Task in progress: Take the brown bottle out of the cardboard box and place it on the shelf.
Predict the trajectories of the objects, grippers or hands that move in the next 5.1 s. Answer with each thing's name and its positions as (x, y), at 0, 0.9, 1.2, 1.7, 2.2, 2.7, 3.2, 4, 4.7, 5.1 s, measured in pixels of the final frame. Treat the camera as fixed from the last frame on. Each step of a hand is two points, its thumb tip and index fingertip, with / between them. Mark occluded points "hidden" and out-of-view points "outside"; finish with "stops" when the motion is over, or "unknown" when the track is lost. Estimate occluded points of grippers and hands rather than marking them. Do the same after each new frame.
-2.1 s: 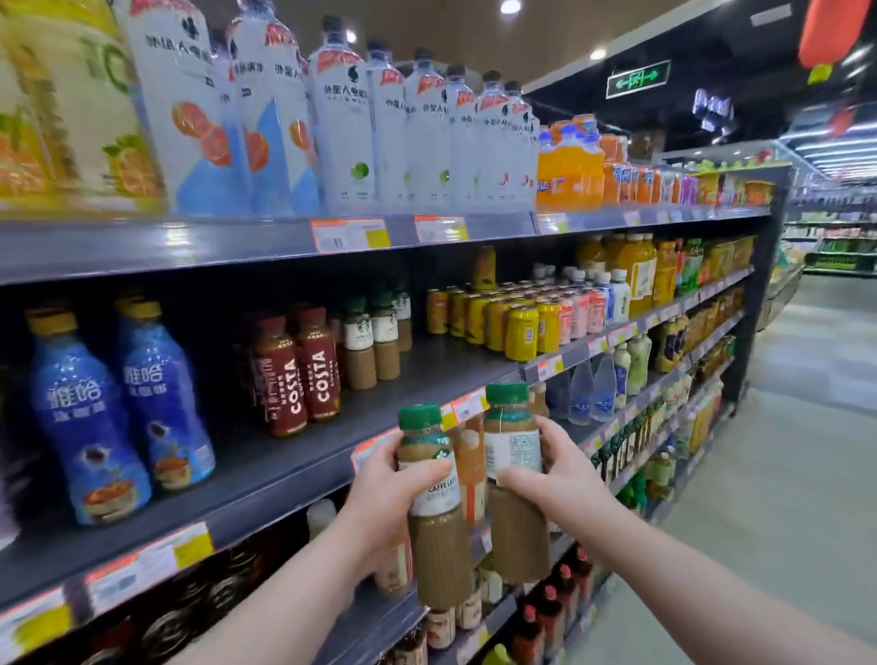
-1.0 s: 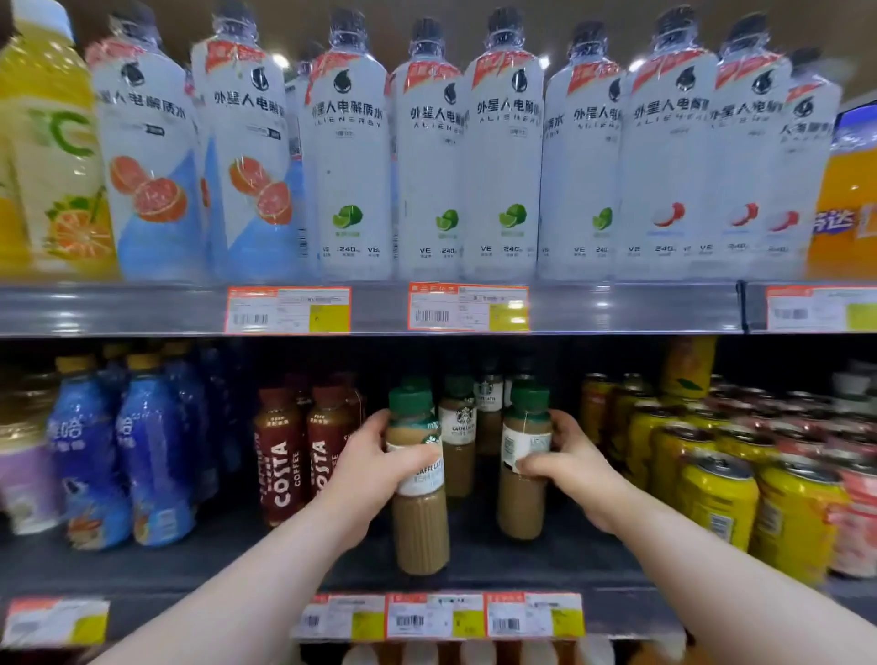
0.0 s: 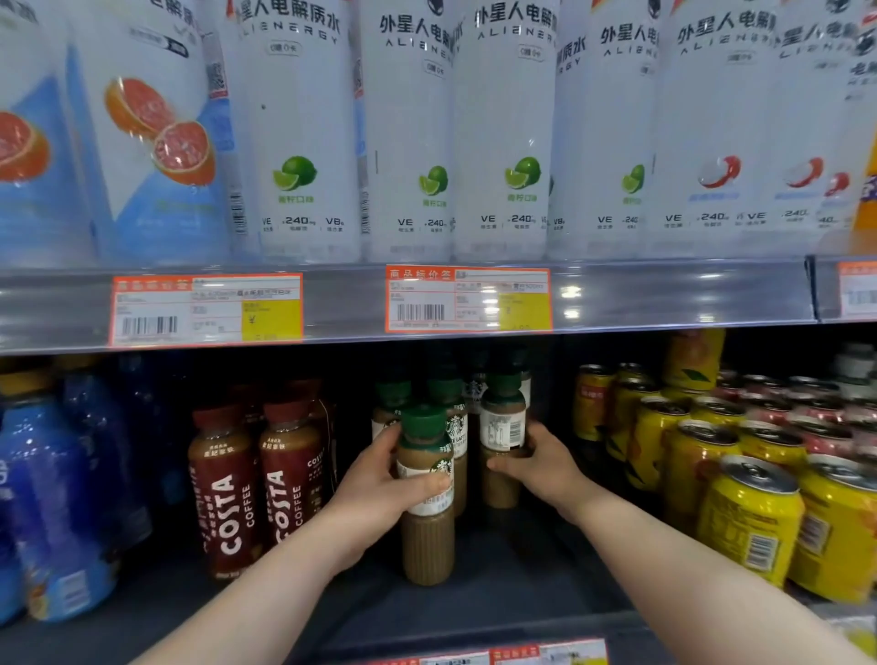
brown Starbucks bottle with green cap: (426, 496) (422, 496) (428, 494) (529, 468) (537, 429) (531, 427) stops
brown Starbucks bottle with green cap: (502, 441) (491, 422) (491, 422) (499, 417) (499, 417) (499, 417) (488, 433) stops
left hand: (445, 481)/(437, 432) (440, 484)/(433, 433) (446, 481)/(438, 432) (548, 459)/(514, 404) (459, 408)/(448, 344) stops
right hand: (485, 464)/(501, 426) (478, 442)/(484, 410) (480, 440)/(493, 402) (523, 493)/(528, 440) (531, 444)/(546, 410) (517, 398)/(548, 352) (482, 374)/(483, 344) (485, 384)/(486, 346) (502, 388)/(495, 349) (509, 402)/(501, 346)

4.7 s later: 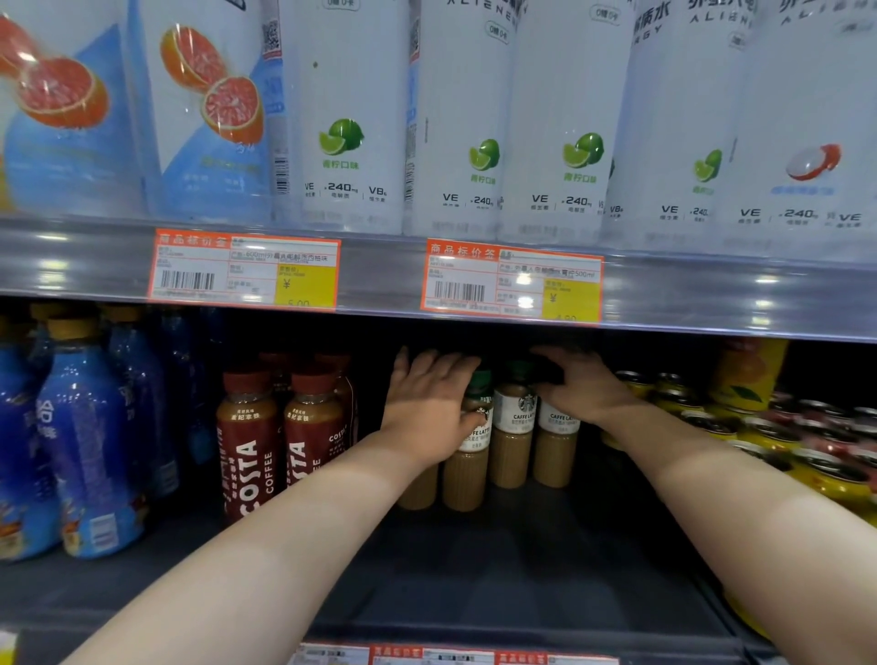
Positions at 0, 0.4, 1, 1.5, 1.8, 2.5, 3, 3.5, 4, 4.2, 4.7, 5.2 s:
left hand: (483, 404)/(478, 343) (482, 405)/(476, 340) (467, 530)/(453, 431) outside unknown
right hand: (531, 386)/(527, 345) (537, 401)/(535, 341) (488, 525)/(471, 441) outside/(2, 640) unknown

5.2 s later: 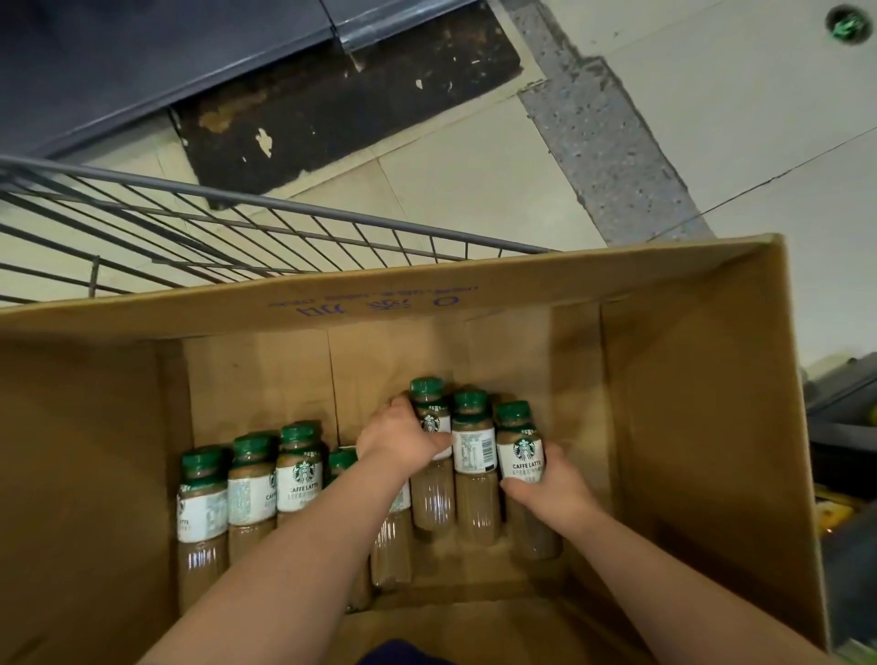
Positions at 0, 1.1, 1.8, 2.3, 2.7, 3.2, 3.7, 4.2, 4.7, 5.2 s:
brown Starbucks bottle with green cap: (432, 455) outside hidden hidden hidden hidden hidden hidden hidden hidden
brown Starbucks bottle with green cap: (525, 480) outside hidden hidden hidden hidden hidden hidden hidden hidden
left hand: (451, 431)/(409, 403) (452, 652)/(420, 560) unknown
right hand: (501, 484)/(525, 454) outside unknown

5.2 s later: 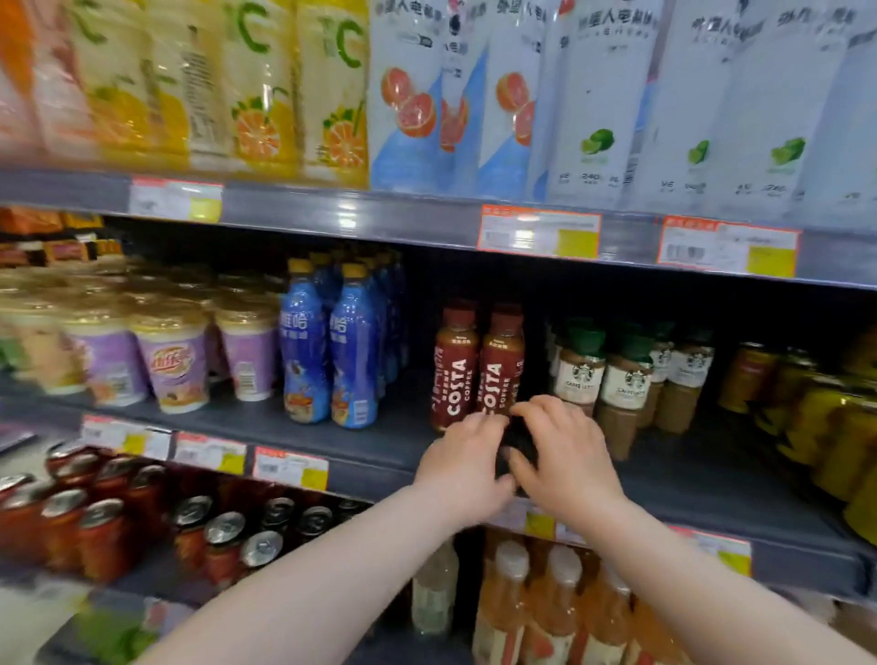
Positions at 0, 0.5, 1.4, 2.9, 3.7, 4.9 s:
left hand: (517, 467)/(507, 410) outside outside outside outside outside
right hand: (504, 446)/(510, 402) outside outside outside outside outside

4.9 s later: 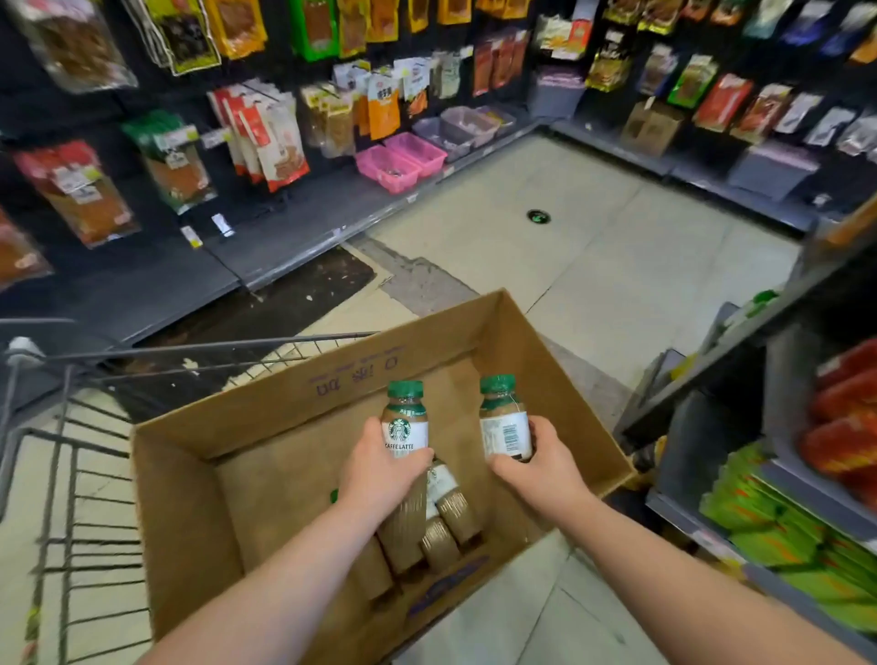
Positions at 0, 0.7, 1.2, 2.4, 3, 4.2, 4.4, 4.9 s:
brown Starbucks bottle with green cap: (403, 473) outside hidden hidden hidden hidden hidden hidden
brown Starbucks bottle with green cap: (508, 452) outside hidden hidden hidden hidden hidden hidden
left hand: (429, 447)/(399, 432) outside unknown
right hand: (491, 455)/(513, 418) outside unknown

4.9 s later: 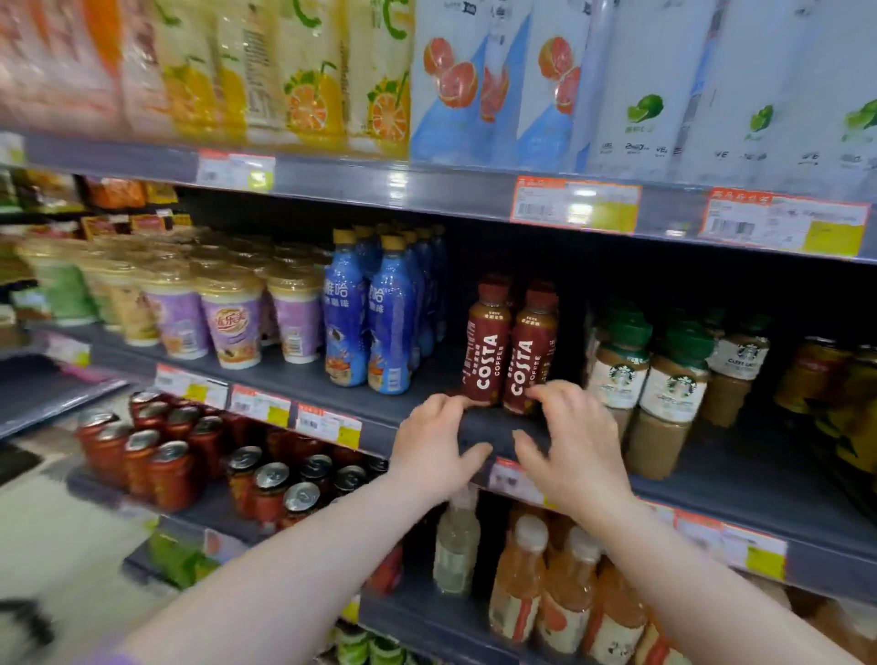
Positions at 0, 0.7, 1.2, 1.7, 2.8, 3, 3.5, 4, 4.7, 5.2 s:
left hand: (490, 435)/(470, 393) outside outside outside outside outside outside outside outside outside
right hand: (514, 436)/(527, 399) outside outside outside outside outside outside outside outside outside

